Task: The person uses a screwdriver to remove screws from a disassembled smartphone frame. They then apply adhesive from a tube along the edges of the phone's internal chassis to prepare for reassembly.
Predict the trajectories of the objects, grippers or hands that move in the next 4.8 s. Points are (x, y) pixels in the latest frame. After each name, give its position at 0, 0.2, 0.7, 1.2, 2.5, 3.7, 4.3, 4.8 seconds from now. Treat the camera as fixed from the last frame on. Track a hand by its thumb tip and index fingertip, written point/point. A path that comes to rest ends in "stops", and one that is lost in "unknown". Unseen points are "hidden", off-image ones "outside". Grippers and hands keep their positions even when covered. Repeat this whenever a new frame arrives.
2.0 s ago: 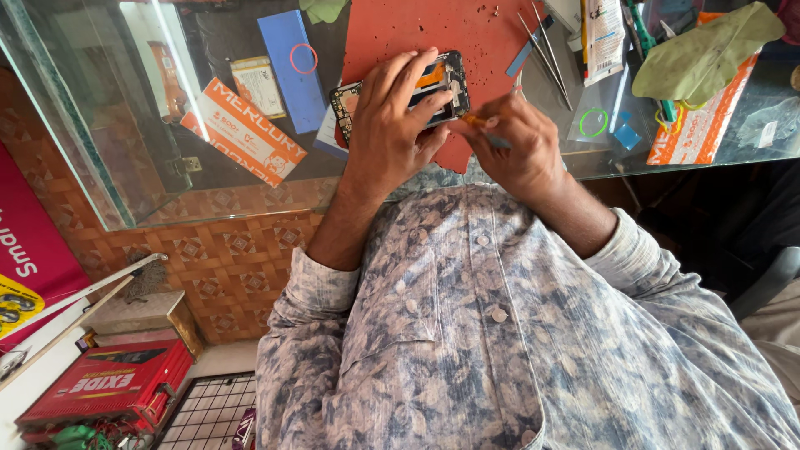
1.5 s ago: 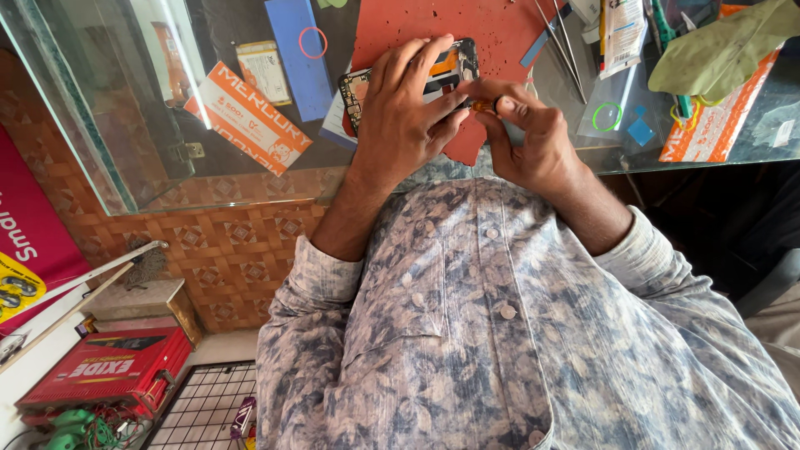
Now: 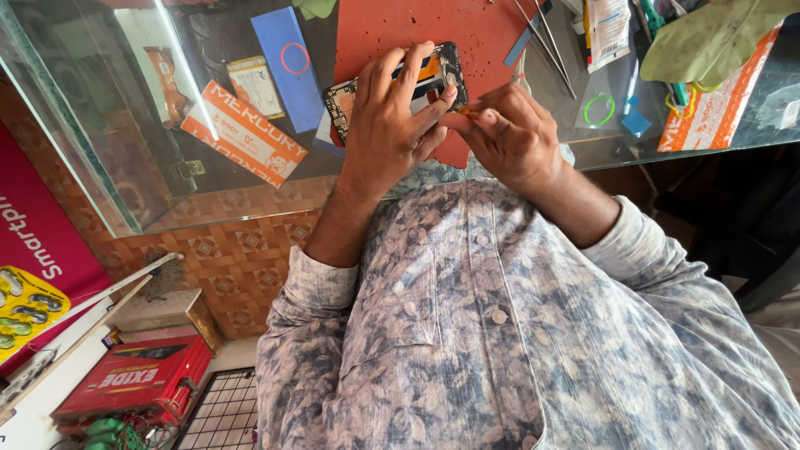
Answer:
disassembled smartphone frame: (396, 91) (395, 93) (393, 91) (397, 110) (398, 104) stops
orange precision screwdriver: (470, 112) (467, 113) (464, 113) (460, 124) (572, 77) (476, 75) stops
left hand: (450, 117)/(452, 90) (449, 115)/(451, 90) (449, 113)/(451, 92) (438, 114)/(444, 96) (447, 90)/(417, 78) (435, 95)/(435, 57) (439, 97)/(436, 64) (473, 127)/(447, 73)
right hand: (445, 127)/(478, 108) (447, 121)/(474, 99) (471, 117)/(468, 108) (458, 134)/(478, 123) (540, 87)/(627, 67) (479, 80)/(500, 71) (476, 79)/(500, 68) (461, 81)/(495, 64)

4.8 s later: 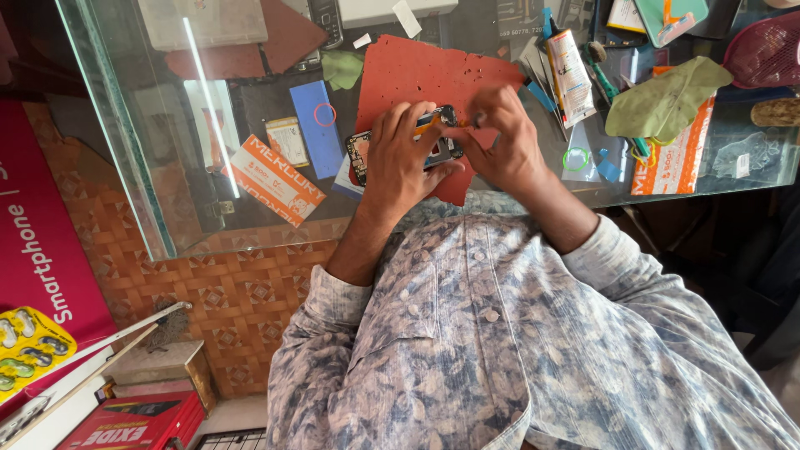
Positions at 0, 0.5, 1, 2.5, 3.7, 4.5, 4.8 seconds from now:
orange precision screwdriver: (465, 122) (474, 121) (468, 115) (615, 97) (519, 157) (481, 153) (468, 104)
left hand: (467, 167)/(445, 123) (464, 160)/(450, 130) (453, 143)/(449, 130) (481, 64)/(475, 73) (462, 162)/(431, 147) (455, 151)/(428, 137) (449, 112)/(429, 94)
right hand: (456, 131)/(483, 116) (456, 128)/(488, 105) (457, 119)/(479, 98) (585, 101)/(665, 88) (489, 164)/(565, 156) (474, 152)/(497, 148) (468, 109)/(488, 91)

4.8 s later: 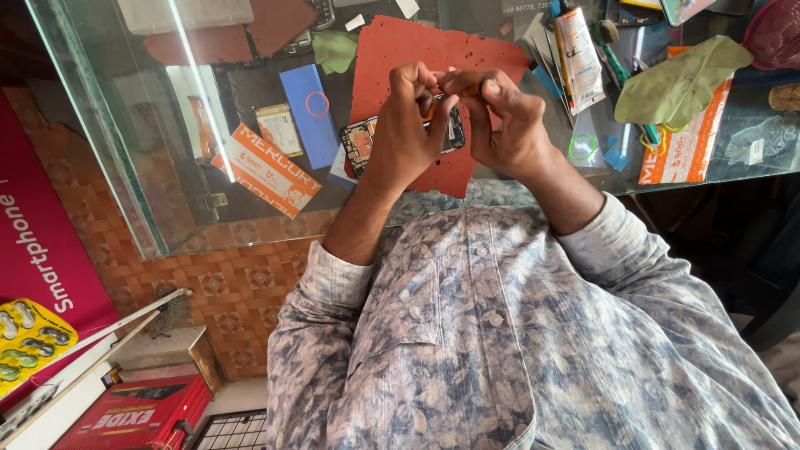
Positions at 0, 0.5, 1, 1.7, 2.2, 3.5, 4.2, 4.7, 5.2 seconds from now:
orange precision screwdriver: (469, 93) (463, 85) (462, 84) (459, 84) (462, 84) (531, 63) (617, 86) (532, 110) (529, 143)
left hand: (448, 98)/(426, 79) (436, 113)/(429, 77) (468, 155)/(433, 107) (464, 153)/(449, 116) (460, 149)/(447, 117) (462, 101)/(453, 86) unknown
right hand: (469, 96)/(490, 79) (466, 93)/(482, 76) (452, 88)/(476, 64) (449, 98)/(477, 70) (439, 91)/(457, 55) (512, 69)/(556, 65) (591, 89)/(663, 82) (515, 118)/(560, 99) (505, 148)/(575, 141)

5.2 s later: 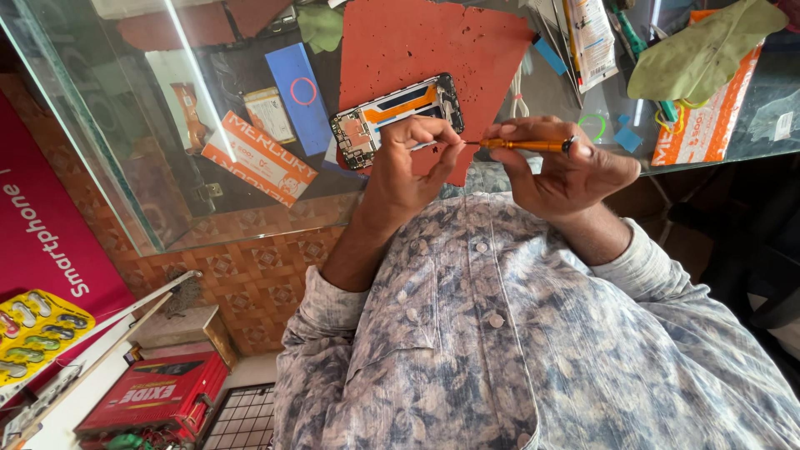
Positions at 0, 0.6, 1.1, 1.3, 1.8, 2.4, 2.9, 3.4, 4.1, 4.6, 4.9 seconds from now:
orange precision screwdriver: (522, 145) (495, 155) (475, 114) (473, 112) (487, 109) (496, 119) (500, 126) (492, 132) (478, 112) stops
left hand: (456, 147)/(425, 131) (455, 147)/(434, 136) (436, 133)/(436, 102) (437, 135)/(437, 102) (446, 125)/(440, 103) (460, 128)/(447, 123) (465, 131)/(449, 128) (463, 134)/(449, 128) (449, 122)/(448, 112) (430, 138)/(449, 111) (430, 137)/(449, 112)
right hand: (498, 149)/(571, 146) (483, 157)/(521, 152) (478, 118)/(495, 112) (477, 115)/(492, 110) (485, 116)/(511, 102) (492, 128)/(531, 112) (492, 136)/(533, 122) (481, 142)/(525, 129) (480, 116)/(493, 106) (480, 112)/(495, 103) (481, 112)/(498, 101)

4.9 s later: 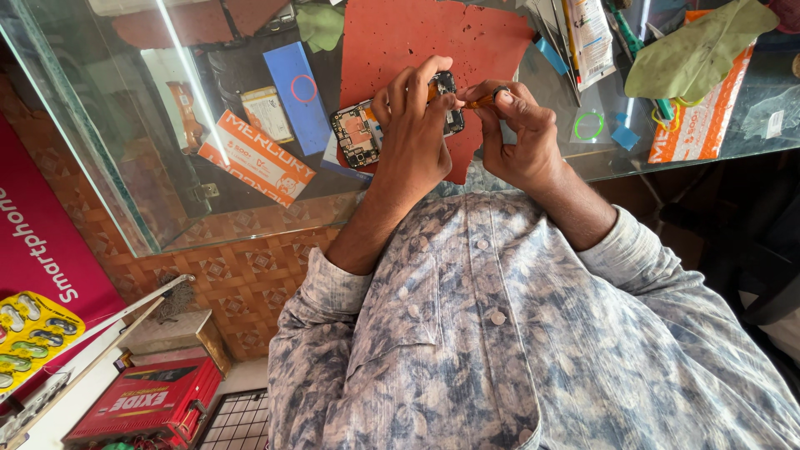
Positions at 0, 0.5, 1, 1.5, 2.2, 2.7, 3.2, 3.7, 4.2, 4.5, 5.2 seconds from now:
orange precision screwdriver: (482, 101) (476, 105) (468, 102) (479, 97) (473, 95) (482, 94) (610, 62) (582, 71) (523, 142) (506, 182) (469, 178)
left hand: (432, 133)/(451, 108) (471, 128)/(444, 86) (467, 125)/(453, 84) (469, 123)/(454, 80) (466, 122)/(451, 85) (439, 87)/(441, 66) (480, 23)/(470, 20) (475, 15)/(471, 9) (427, 155)/(399, 134) (444, 172)/(411, 151) (443, 153)/(428, 148)
right hand: (484, 108)/(502, 95) (468, 110)/(494, 94) (463, 113)/(484, 94) (461, 104)/(487, 83) (456, 104)/(482, 84) (474, 99)/(508, 84) (574, 63)/(665, 48) (550, 83)/(625, 61) (501, 152)/(573, 139) (479, 189)/(515, 174) (472, 173)/(472, 178)

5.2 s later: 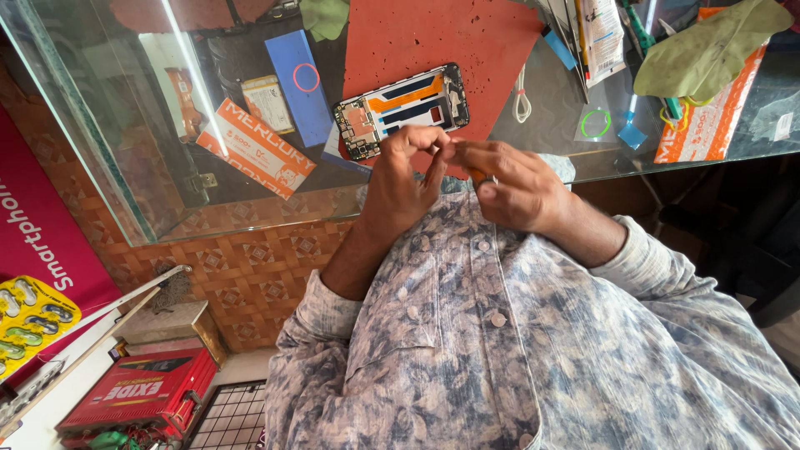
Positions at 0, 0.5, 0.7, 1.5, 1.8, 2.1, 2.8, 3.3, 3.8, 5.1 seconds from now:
orange precision screwdriver: (476, 175) (476, 82) (476, 79) (465, 70) (464, 71) (466, 67) (470, 75) (468, 74) (540, 18) (530, 24)
adhesive tube: (602, 37) (602, 37) (602, 37) (602, 37) (602, 37) (602, 37) (602, 37) (602, 37) (602, 37) (591, 17)
left hand: (449, 149)/(434, 143) (435, 109)/(434, 70) (434, 111)/(434, 71) (335, 126)/(327, 102) (384, 161)/(348, 110) (386, 162)/(361, 119) (384, 161)/(362, 120) (381, 168)/(343, 98) (381, 163)/(339, 106) (398, 57)/(388, 42)
right hand: (479, 170)/(481, 176) (482, 87)/(491, 64) (479, 88)/(499, 67) (453, 90)/(475, 65) (449, 82)/(474, 59) (462, 77)/(483, 59) (450, 79)/(481, 61) (463, 82)/(488, 65) (530, 34)/(556, 5) (577, 43)/(600, 21)

